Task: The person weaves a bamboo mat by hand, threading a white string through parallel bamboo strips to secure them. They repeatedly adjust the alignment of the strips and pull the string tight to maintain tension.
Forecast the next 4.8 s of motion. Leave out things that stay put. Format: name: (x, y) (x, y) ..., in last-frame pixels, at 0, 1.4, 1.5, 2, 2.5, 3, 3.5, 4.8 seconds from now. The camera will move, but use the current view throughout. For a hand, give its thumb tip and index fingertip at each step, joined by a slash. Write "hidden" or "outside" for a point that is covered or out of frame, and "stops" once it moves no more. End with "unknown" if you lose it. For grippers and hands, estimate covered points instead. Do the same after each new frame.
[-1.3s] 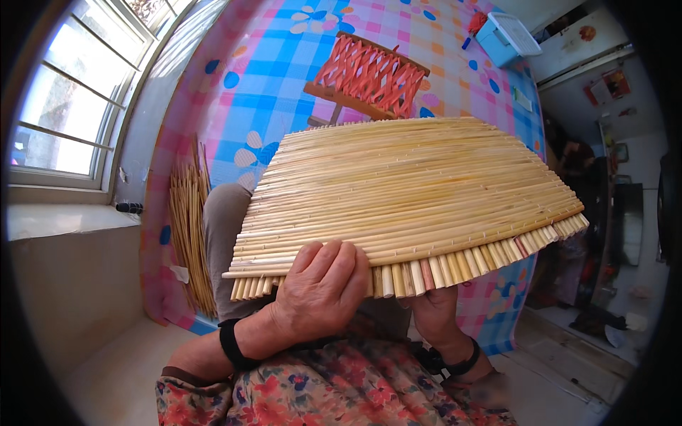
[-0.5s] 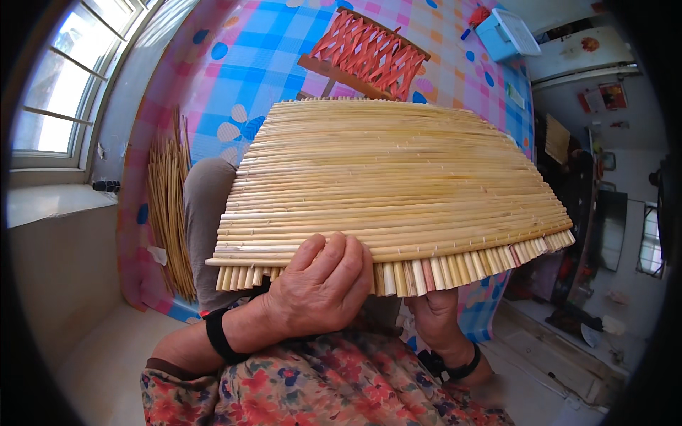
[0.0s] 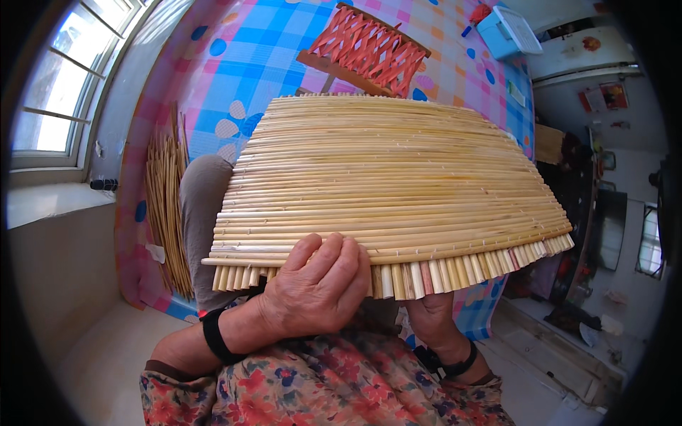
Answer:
woven bamboo mat: (379, 178) (381, 177) (381, 178) (383, 179) (383, 178) (384, 178) (387, 180) (362, 175)
left hand: (348, 273)/(362, 250) (347, 282)/(361, 250) (348, 281)/(362, 250) (349, 272)/(364, 247) (349, 275)/(366, 247) (351, 279)/(366, 247) (351, 275)/(366, 245) (315, 236)/(333, 211)
right hand: (399, 290)/(403, 257) (402, 283)/(409, 259) (401, 283)/(411, 258) (402, 287)/(416, 258) (402, 287)/(413, 256) (397, 280)/(411, 251) (398, 281)/(406, 254) (369, 301)/(369, 284)

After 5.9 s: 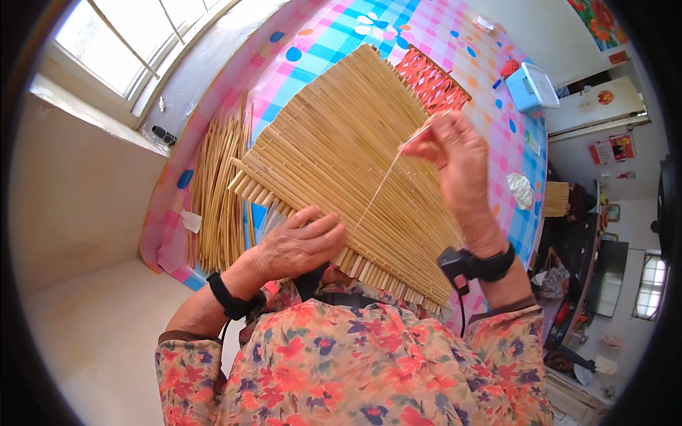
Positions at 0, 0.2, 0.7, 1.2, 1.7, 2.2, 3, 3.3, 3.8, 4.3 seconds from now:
woven bamboo mat: (352, 174) (361, 174) (366, 163) (371, 164) (374, 156) (373, 157) (374, 163) (370, 160) stops
white string: (379, 187) (401, 200) (361, 209) (366, 222) (370, 180) (354, 208) (382, 201) (393, 197) stops
metal sewing needle: (418, 133) (458, 118) hidden hidden hidden hidden hidden (361, 224) (356, 228) (357, 229)
left hand: (326, 249)/(342, 238) (327, 242)/(343, 230) (326, 235)/(345, 221) (337, 247)/(352, 225) (341, 253)/(354, 227) (338, 249)/(352, 232) (321, 229)/(339, 210) stops
right hand: (432, 127)/(420, 137) (476, 106)/(460, 113) (373, 210)/(366, 198) (375, 217)/(377, 216) (377, 180)/(363, 176) (359, 190)/(342, 193) (407, 210)/(397, 202) (377, 236)/(370, 225) (376, 237)/(367, 229) (376, 237)/(365, 228)

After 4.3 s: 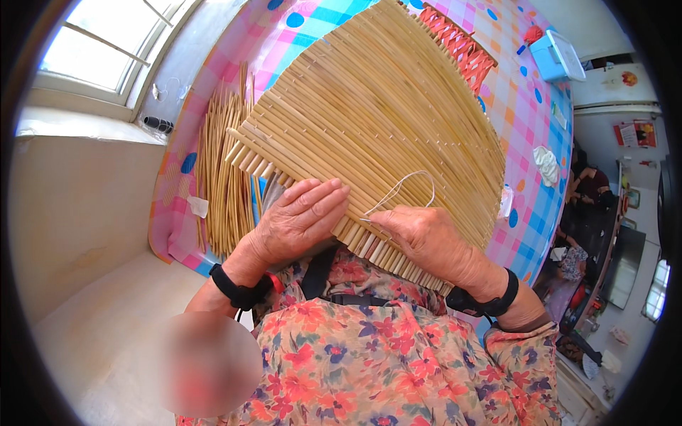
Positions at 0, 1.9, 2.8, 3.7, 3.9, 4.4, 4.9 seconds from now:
woven bamboo mat: (377, 135) (368, 135) (365, 137) (365, 130) (363, 129) (366, 125) (386, 119)
left hand: (325, 222)/(343, 202) (341, 228)/(353, 205) (348, 220)/(362, 201) (350, 226)/(360, 205) (349, 226)/(359, 206) (349, 223)/(360, 207) (355, 219)/(370, 200)
right hand: (388, 229)/(375, 219) (397, 232)/(387, 224) (417, 227)/(407, 220) (409, 233)/(404, 228) (407, 231)/(402, 227) (393, 214)/(386, 190) (391, 211)/(384, 177)

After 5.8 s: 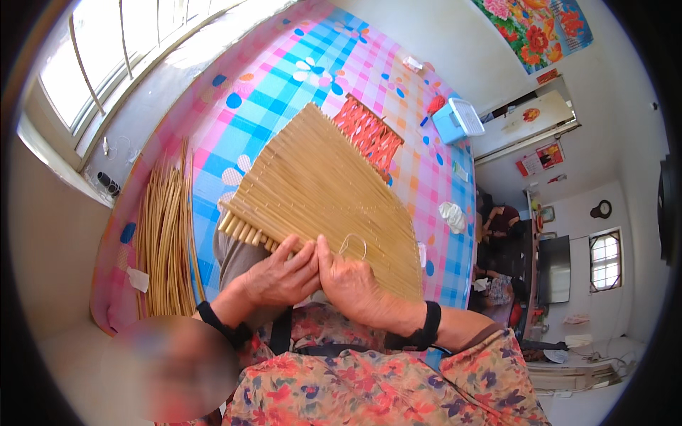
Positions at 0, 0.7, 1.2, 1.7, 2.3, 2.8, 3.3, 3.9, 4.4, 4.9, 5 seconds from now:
woven bamboo mat: (325, 197) (393, 194) (430, 178) (423, 183) (395, 195) (370, 195) (367, 194) (358, 243) (314, 263) (303, 256) (303, 255)
white string: (353, 242) hidden hidden hidden hidden hidden hidden (349, 258) (316, 259) (304, 261) (303, 260)
left hand: (311, 282)/(320, 263) (377, 198)/(378, 182) (375, 150)/(396, 136) (394, 174)/(408, 147) (393, 181)/(373, 168) (349, 170)/(327, 170) (351, 181)/(333, 176) (350, 252)/(348, 243) (294, 297)/(306, 283) (300, 299)/(301, 286) (299, 295)/(300, 284)
right hand: (328, 268)/(324, 234) (413, 214)/(416, 188) (469, 184)/(472, 172) (457, 186)/(462, 171) (422, 180)/(422, 159) (388, 196)/(385, 179) (378, 193)/(384, 189) (386, 277)/(386, 270) (360, 331)/(354, 324) (318, 270)/(311, 268) (314, 271)/(307, 270)

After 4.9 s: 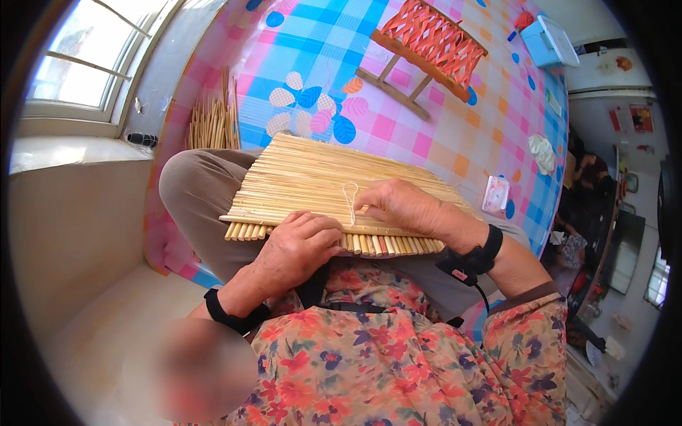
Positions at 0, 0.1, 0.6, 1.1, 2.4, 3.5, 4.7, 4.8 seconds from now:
left hand: (335, 252)/(337, 237) (334, 247)/(335, 234) (335, 225)/(336, 219) (348, 215)/(347, 213) (355, 203)/(349, 209) (354, 197)/(352, 202) stops
right hand: (367, 212)/(359, 209) (362, 213)/(355, 210) (371, 209)/(371, 205) (347, 204)/(344, 198) (376, 189)/(377, 186) (359, 208)/(358, 215) (363, 201)/(363, 205) (364, 199)/(364, 204)

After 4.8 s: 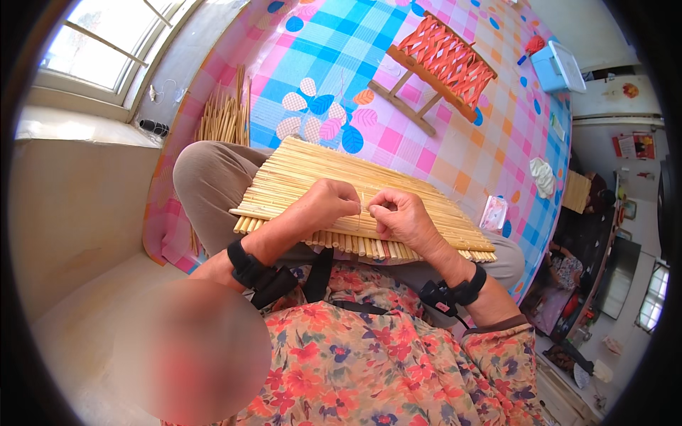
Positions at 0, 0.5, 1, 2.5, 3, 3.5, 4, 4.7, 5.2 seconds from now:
white string: (363, 202) (361, 200) (360, 204) (369, 195) (367, 190) (368, 190) (357, 200) (357, 180) (370, 179)
left hand: (359, 208)/(357, 211) (360, 207)/(357, 210) (355, 206)/(355, 210) (358, 214)/(355, 217) (360, 217)/(356, 223) (360, 206)/(357, 214) (356, 158)/(368, 153) (344, 154)/(372, 157) (360, 186)/(366, 195)
right hand: (369, 208)/(368, 213) (363, 213)/(362, 217) (365, 210)/(364, 216) (381, 181)/(376, 185) (378, 177)/(377, 182) (390, 176)/(384, 177) (378, 195)/(371, 175) (382, 181)/(371, 157) (395, 156)/(374, 139)

